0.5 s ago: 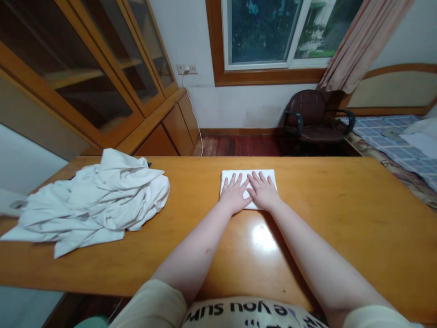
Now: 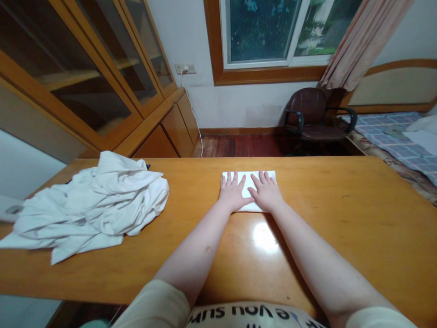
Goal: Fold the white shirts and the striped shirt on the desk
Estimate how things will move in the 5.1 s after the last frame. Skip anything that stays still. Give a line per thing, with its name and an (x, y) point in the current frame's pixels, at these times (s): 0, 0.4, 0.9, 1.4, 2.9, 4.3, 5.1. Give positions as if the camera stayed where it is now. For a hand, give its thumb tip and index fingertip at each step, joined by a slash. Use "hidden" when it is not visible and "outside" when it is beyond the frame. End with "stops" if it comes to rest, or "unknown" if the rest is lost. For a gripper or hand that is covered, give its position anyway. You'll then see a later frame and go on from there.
left hand: (254, 199)/(245, 176) (235, 183)/(222, 172) (223, 174)/(220, 169) (224, 173)/(220, 166) (236, 185)/(231, 174) (238, 194)/(236, 179) (233, 195)/(230, 181)
right hand: (249, 188)/(252, 175) (262, 181)/(274, 171) (272, 173)/(271, 165) (269, 176)/(268, 175) (254, 184)/(256, 174) (239, 207)/(237, 191) (249, 192)/(257, 176)

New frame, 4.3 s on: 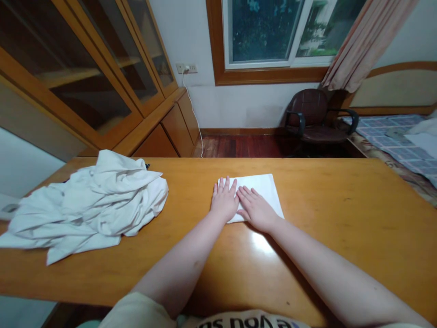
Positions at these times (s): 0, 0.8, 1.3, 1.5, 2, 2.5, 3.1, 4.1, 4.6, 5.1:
folded white shirt: (251, 197) (245, 199) (254, 204) (255, 204) (257, 204) (312, 199) (344, 197) (387, 202) stops
left hand: (238, 195)/(236, 180) (233, 196)/(230, 182) (235, 196)/(234, 185) (247, 214)/(246, 192) (242, 206)/(244, 190) (239, 203)/(235, 188) (238, 203)/(235, 188) (239, 203)/(237, 188) (171, 180)/(167, 170) (111, 187)/(107, 189)
right hand: (240, 209)/(237, 192) (249, 193)/(257, 177) (271, 198)/(283, 198) (271, 195)/(277, 191) (272, 197)/(272, 198) (331, 197)/(338, 197) (304, 192)/(318, 183) (300, 192)/(307, 184) (263, 199)/(266, 186) (264, 198)/(266, 186)

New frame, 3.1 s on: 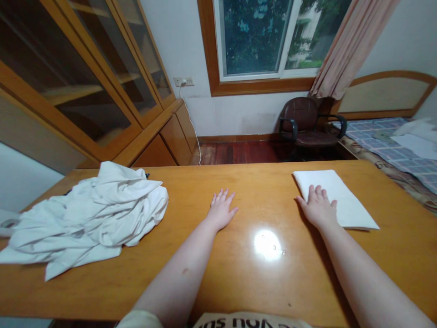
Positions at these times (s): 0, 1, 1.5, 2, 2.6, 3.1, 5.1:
folded white shirt: (334, 198) (379, 204) stops
white long-sleeved shirt: (129, 199) (129, 199) (129, 199) (129, 199) (200, 217) (206, 221) (221, 213)
left hand: (237, 208)/(233, 194) (238, 208)/(235, 194) (172, 188)/(167, 179) (113, 198)/(109, 199) (228, 205)/(228, 209) (256, 226)/(257, 217) unknown
right hand: (299, 195)/(312, 186) (295, 195)/(302, 187) (261, 203)/(263, 190) (262, 202)/(263, 190) (264, 202)/(262, 192) (269, 197)/(265, 192) (277, 213)/(279, 202)

